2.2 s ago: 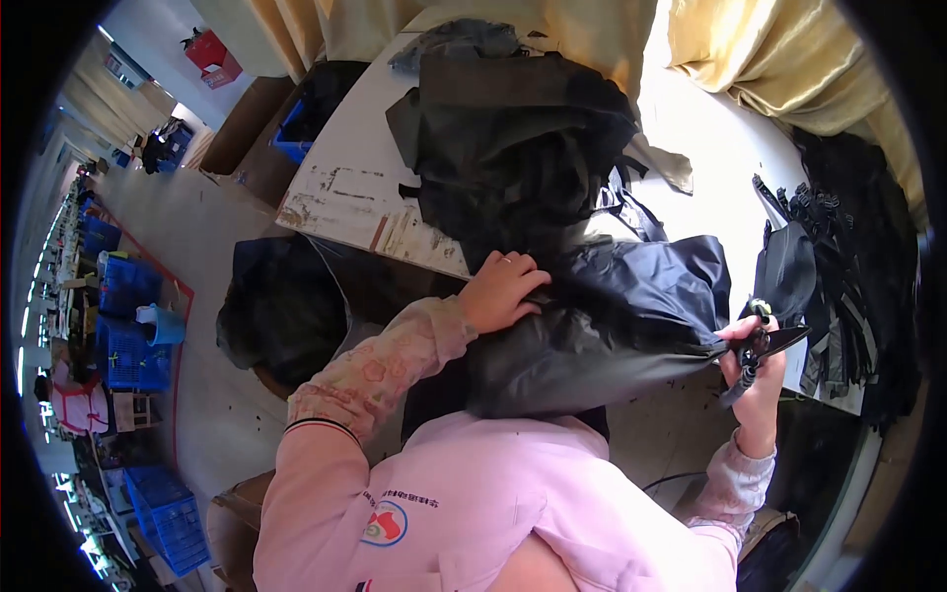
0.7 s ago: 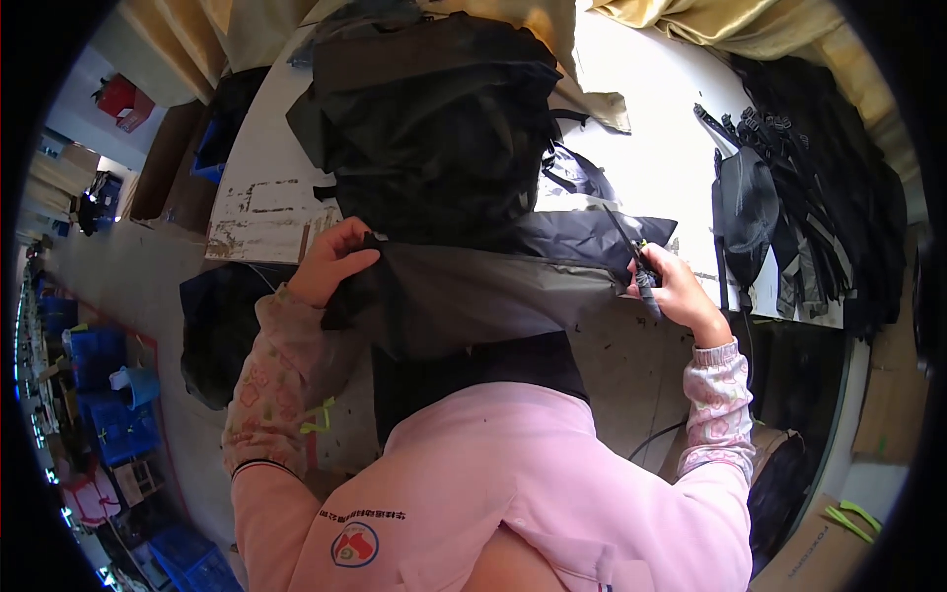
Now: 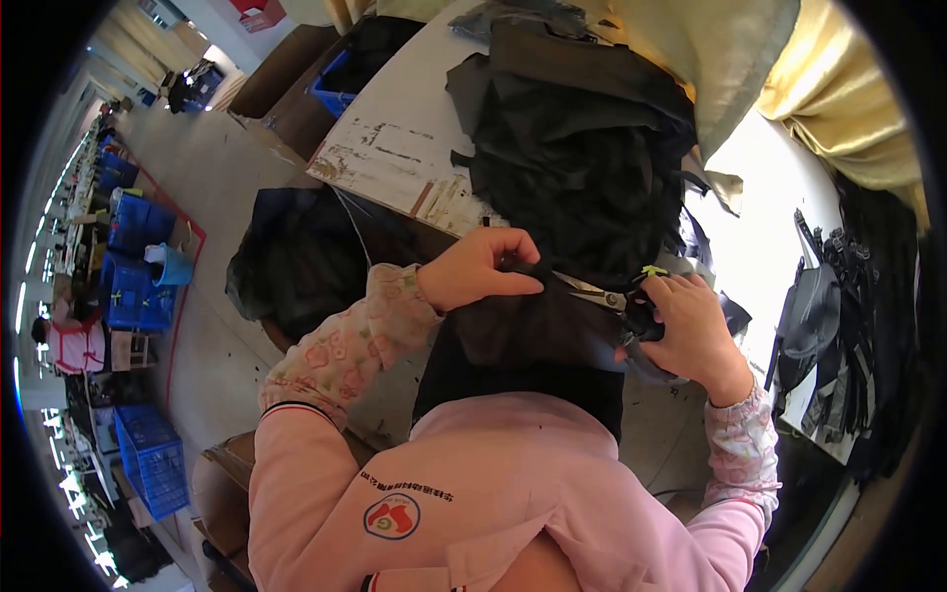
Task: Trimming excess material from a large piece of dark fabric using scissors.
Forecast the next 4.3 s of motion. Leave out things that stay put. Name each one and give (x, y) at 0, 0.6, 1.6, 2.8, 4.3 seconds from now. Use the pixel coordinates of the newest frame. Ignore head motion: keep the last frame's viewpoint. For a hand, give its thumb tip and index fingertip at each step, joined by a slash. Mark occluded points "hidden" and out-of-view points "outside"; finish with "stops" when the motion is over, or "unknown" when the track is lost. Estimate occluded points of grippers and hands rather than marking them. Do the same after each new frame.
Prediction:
black-handled scissors: (621, 303) (614, 304) (846, 274) (702, 320) (661, 302)
large dark grey and navy fabric piece: (555, 308) (554, 310) (622, 276) (590, 247) (559, 276)
left hand: (533, 295)/(528, 271) (545, 302)/(538, 283) (585, 140)/(578, 126) (472, 290)/(487, 272) (487, 279)/(496, 269)
right hand: (627, 347)/(655, 300) (619, 350)/(651, 310) (824, 282)/(828, 262) (685, 339)/(703, 322) (667, 319)/(686, 296)

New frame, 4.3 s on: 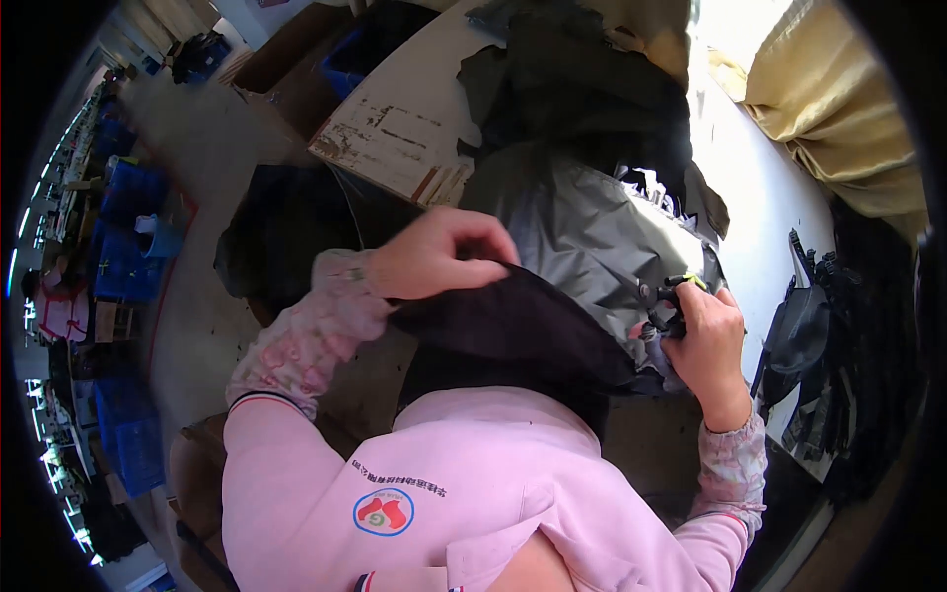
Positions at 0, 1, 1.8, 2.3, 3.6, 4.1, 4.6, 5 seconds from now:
black-handled scissors: (658, 308) (613, 147) (696, 224) (700, 286) (530, 248) (512, 242) (501, 269) (484, 225)
large dark grey and navy fabric piece: (562, 274) (565, 187) (556, 266) (575, 279) (464, 272) (410, 280) (404, 269) (391, 259)
left hand: (493, 270)/(501, 261) (496, 83)/(475, 74) (533, 400)/(558, 355) (534, 231)/(543, 202) (165, 296)/(168, 271) (113, 295)/(127, 252) (154, 233)/(161, 209) (137, 267)/(143, 231)
right hand: (663, 325)/(684, 304) (612, 176)/(629, 161) (643, 235)/(669, 224) (669, 292)/(685, 284) (507, 283)/(520, 255) (510, 269)/(530, 240) (526, 277)/(527, 267) (481, 255)/(506, 229)

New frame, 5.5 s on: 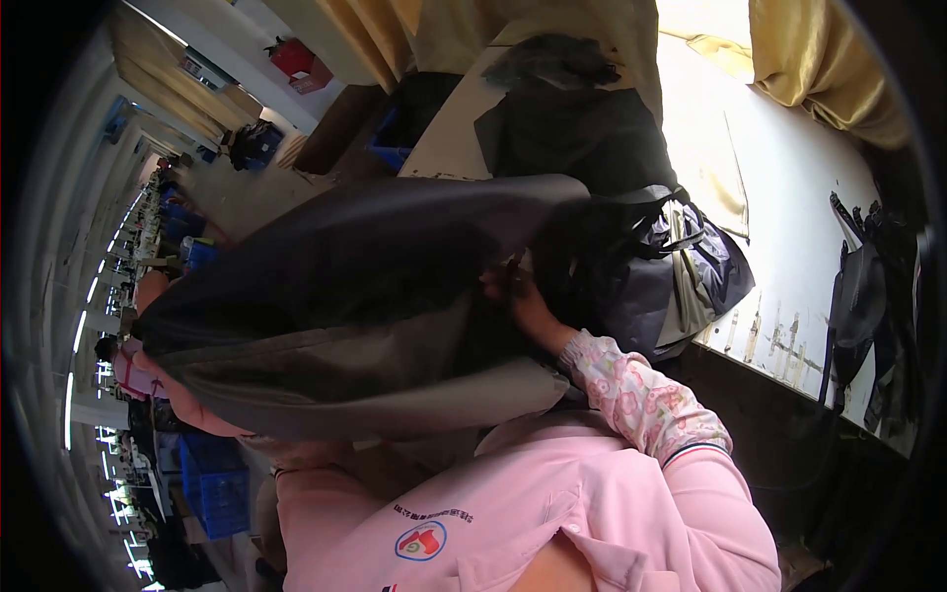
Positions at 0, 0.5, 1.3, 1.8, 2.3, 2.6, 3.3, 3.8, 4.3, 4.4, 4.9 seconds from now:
black-handled scissors: (513, 274) (638, 345) (820, 388) (635, 329) (662, 330) (665, 333) (650, 342) (654, 347) (652, 347) (654, 349) (709, 359)
large dark grey and navy fabric piece: (400, 303) (448, 298) (643, 349) (580, 347) (584, 357) (588, 360) (586, 365) (589, 367) (588, 369) (590, 370) (586, 346)
left hand: (152, 337)/(163, 278) (184, 287)/(195, 245) (545, 293)/(547, 281) (571, 325)/(565, 303) (568, 342)/(570, 319) (574, 343)/(572, 326) (584, 344)/(585, 330) (587, 348)/(588, 336) (591, 352)/(592, 339) (591, 353)/(591, 341) (572, 275)/(570, 265)
right hand: (487, 290)/(498, 265) (606, 340)/(611, 325) (807, 382)/(819, 384) (640, 350)/(652, 333) (655, 356)/(664, 337) (664, 360)/(666, 339) (671, 374)/(680, 336) (678, 378)/(687, 347) (665, 378)/(691, 345) (670, 380)/(693, 347) (700, 394)/(718, 371)

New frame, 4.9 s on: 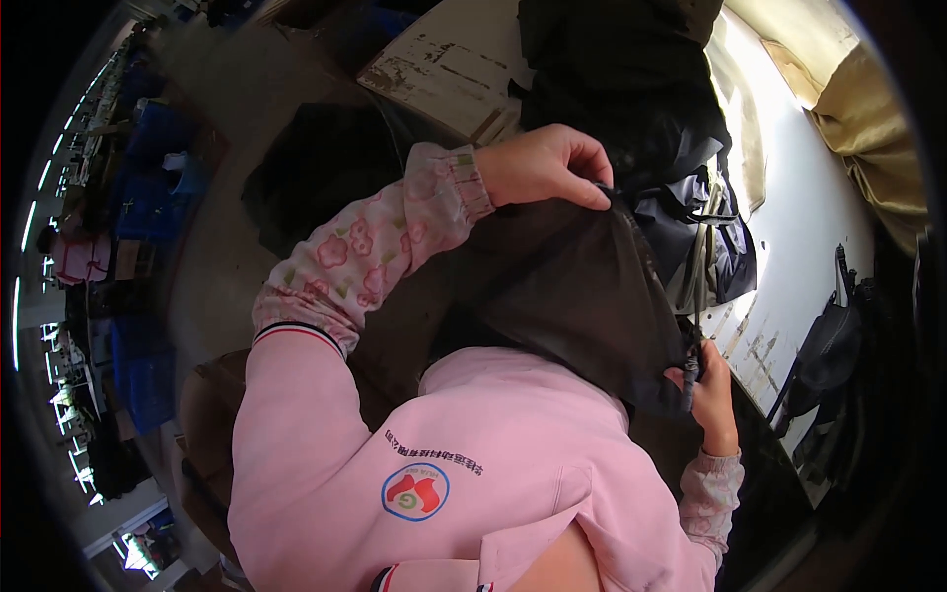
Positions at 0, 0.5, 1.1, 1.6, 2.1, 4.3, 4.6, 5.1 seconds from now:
black-handled scissors: (695, 343) (827, 257) (711, 325) (714, 336) (707, 325) (610, 267) (610, 279) (640, 268)
large dark grey and navy fabric piece: (584, 289) (667, 219) (656, 226) (625, 216) (563, 236) (546, 279) (548, 291) (530, 263)
left hand: (608, 209)/(606, 196) (635, 74)/(624, 58) (609, 126)/(616, 95) (582, 253)/(595, 246) (421, 159)/(424, 151) (527, 282)/(530, 260) (537, 286)/(541, 266) (490, 241)/(486, 228)
right hand: (676, 373)/(701, 359) (799, 270)/(816, 269) (710, 341)/(726, 330) (698, 346)/(712, 336) (682, 343)/(703, 330) (603, 312)/(644, 266) (638, 319)/(659, 275) (647, 300)/(676, 280)

